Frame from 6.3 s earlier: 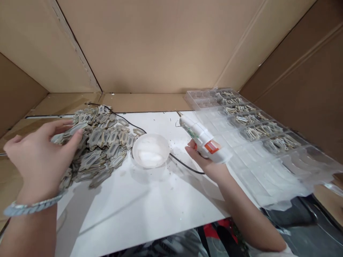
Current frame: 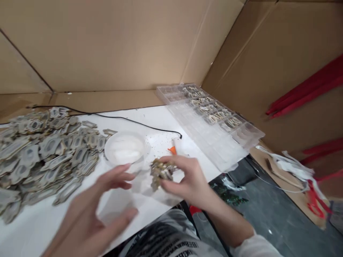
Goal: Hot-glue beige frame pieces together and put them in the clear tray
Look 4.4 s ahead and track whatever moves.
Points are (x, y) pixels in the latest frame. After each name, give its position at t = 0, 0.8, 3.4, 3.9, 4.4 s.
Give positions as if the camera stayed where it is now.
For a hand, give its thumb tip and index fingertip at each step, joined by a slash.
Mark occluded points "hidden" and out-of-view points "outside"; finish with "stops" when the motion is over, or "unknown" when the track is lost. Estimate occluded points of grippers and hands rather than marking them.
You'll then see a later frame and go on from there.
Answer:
bunch of beige frame pieces: (162, 172) (104, 214) hidden hidden hidden
left hand: (123, 201)/(117, 164) (83, 224)/(88, 213) unknown
right hand: (159, 179)/(151, 168) (114, 208)/(106, 202) (224, 122)/(225, 120) (252, 98)/(249, 100) (234, 80)/(231, 84)

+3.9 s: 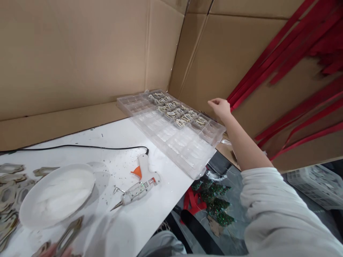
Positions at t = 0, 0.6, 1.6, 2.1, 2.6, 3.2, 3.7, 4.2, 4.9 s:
beige frame piece: hidden hidden hidden hidden (200, 115) (112, 254) (111, 256) outside outside
right hand: (208, 102)/(208, 103) (190, 87)/(189, 90) (183, 117)/(183, 113) unknown

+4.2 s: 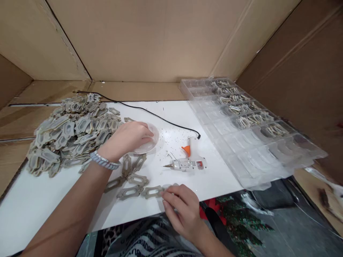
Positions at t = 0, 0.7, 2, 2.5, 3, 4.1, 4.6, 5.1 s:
stack of clear film pieces: hidden (129, 140) (94, 171) (98, 176) (125, 189) (101, 184) (100, 185) (100, 186)
left hand: (149, 138)/(150, 141) (132, 137)/(129, 137) (93, 169)/(85, 170) (98, 170)/(91, 171) (123, 185)/(122, 182) (95, 178)/(91, 177) (94, 181)/(91, 178) (94, 181)/(90, 179)
right hand: (168, 199)/(160, 197) (165, 183)/(156, 183) (160, 189)/(157, 194) (154, 182)/(157, 191) (130, 190)/(126, 195) (146, 178)/(139, 182) (144, 179)/(143, 191) (145, 178)/(145, 192)

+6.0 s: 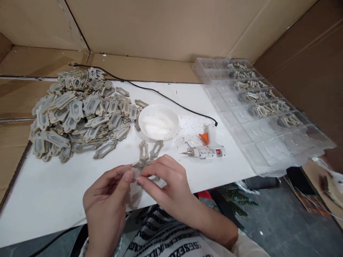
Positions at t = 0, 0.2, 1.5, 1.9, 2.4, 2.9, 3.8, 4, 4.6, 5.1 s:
stack of clear film pieces: (135, 173) (132, 173) (113, 176) (123, 179) (142, 184) (118, 180) (119, 187) (103, 179) (102, 178) (106, 180)
left hand: (133, 171)/(125, 168) (127, 170)/(119, 166) (109, 172)/(103, 171) (117, 177)/(112, 175) (133, 191)/(128, 188) (112, 181)/(105, 180) (116, 185)/(113, 183) (95, 178)/(91, 178) (93, 179)/(90, 178) (97, 182)/(94, 180)
right hand: (138, 176)/(139, 179) (144, 171)/(145, 180) (149, 153)/(146, 157) (141, 168)/(137, 165) (150, 183)/(153, 193) (156, 176)/(157, 186) (123, 191)/(120, 202) (139, 173)/(138, 186) (137, 165)/(141, 171) (133, 159)/(138, 162)

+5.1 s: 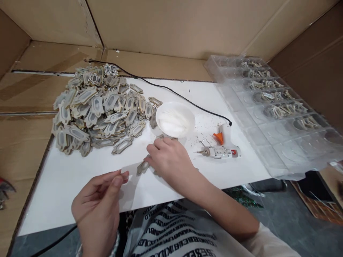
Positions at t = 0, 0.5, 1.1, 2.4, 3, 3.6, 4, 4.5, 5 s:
beige frame piece: (158, 144) (158, 144) (158, 144) hidden (161, 138) (188, 166) (187, 169) (215, 157) (204, 110)
beige frame piece: (143, 167) (146, 165) (146, 164) hidden hidden hidden hidden hidden (178, 166)
stack of clear film pieces: (127, 173) (153, 178) (154, 172) (224, 148) (230, 149) hidden hidden hidden hidden
left hand: (121, 175)/(115, 173) (148, 184)/(154, 184) (148, 178)/(153, 179) (183, 132)/(175, 137) (168, 148)/(169, 153) (184, 170)/(187, 177) (185, 175)/(187, 185) (215, 155)/(199, 143) (223, 114)/(195, 108)
right hand: (149, 155)/(153, 158) (161, 166)/(150, 163) (165, 163)/(150, 159) (227, 154)/(234, 152) (232, 154)/(233, 155) (200, 159)/(202, 166) (193, 161)/(195, 150) (225, 154)/(227, 140) (229, 128)/(214, 126)

